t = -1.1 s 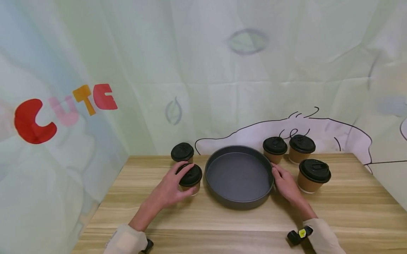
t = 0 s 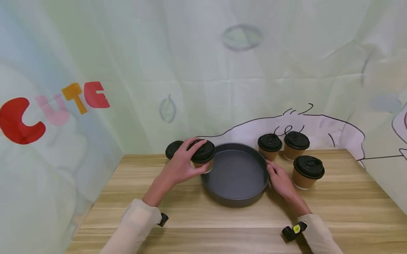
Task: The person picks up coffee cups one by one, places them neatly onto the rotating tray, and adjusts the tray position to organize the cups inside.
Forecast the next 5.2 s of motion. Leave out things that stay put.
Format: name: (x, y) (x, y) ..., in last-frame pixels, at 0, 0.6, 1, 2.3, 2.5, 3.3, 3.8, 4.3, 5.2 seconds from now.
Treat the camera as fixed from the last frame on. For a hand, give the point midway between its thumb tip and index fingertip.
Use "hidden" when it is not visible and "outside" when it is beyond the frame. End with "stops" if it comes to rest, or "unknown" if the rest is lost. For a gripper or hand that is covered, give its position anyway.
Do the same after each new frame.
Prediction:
brown coffee cup with black lid: (202, 156) (211, 160) (213, 162) (216, 152) stops
brown coffee cup with black lid: (174, 152) (174, 152) (174, 152) (174, 152) (174, 152) (179, 152) (179, 156) (180, 157) (185, 153)
left hand: (200, 153) (208, 157) (208, 159) (194, 157) (191, 155) (182, 148) (178, 150) (179, 151) (184, 147)

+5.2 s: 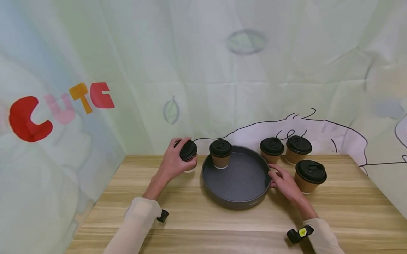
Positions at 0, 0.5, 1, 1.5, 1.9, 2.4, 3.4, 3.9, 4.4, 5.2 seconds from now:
brown coffee cup with black lid: (188, 155) (205, 158) (213, 164) (216, 171) (216, 171) (216, 171) (213, 163) stops
left hand: (187, 148) (204, 151) (213, 159) (215, 165) (215, 165) (214, 165) (203, 163) (195, 168) (199, 171) (194, 168)

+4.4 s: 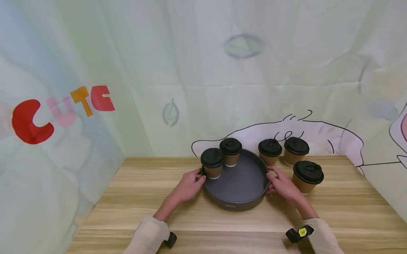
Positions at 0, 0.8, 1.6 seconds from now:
right hand: (257, 171) (256, 170) (285, 151)

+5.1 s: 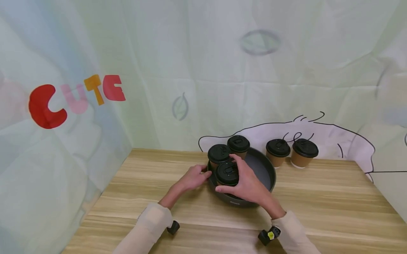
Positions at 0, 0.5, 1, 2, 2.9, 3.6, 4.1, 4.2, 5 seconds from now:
brown coffee cup with black lid: (227, 178) (224, 168) stops
right hand: (216, 169) (263, 163) (264, 169) (264, 168) (264, 168) (264, 169) (275, 168) (279, 168) (301, 146)

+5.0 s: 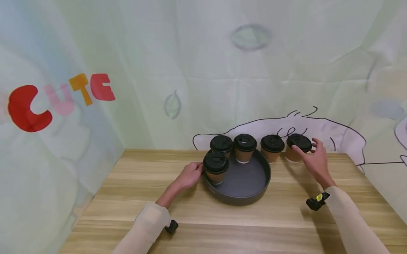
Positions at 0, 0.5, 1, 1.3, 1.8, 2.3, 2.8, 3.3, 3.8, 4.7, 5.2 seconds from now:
brown coffee cup with black lid: (298, 147) (297, 147) (298, 150) (301, 151) (302, 141) (269, 154) (245, 174) (240, 179) (239, 180) (235, 180) (235, 180)
right hand: (295, 141) (289, 139) (290, 142) (292, 142) (292, 135) (259, 148) (234, 166) (227, 174) (226, 176) (258, 161) (259, 162)

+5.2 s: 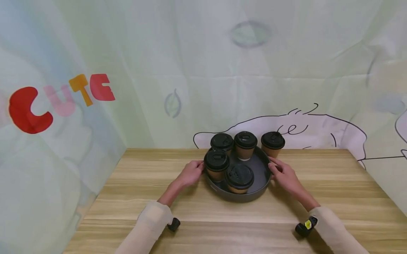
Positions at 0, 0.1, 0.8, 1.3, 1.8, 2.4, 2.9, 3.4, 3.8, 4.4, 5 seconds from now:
brown coffee cup with black lid: (272, 145) (272, 145) (272, 145) (272, 145) (272, 145) (272, 145) (273, 145) (276, 146) (282, 144) (269, 154) (261, 165)
right hand: (260, 159) (260, 160) (259, 160) (268, 152) (268, 138) (263, 138) (262, 139) (266, 139) (272, 137) (258, 148) (250, 159)

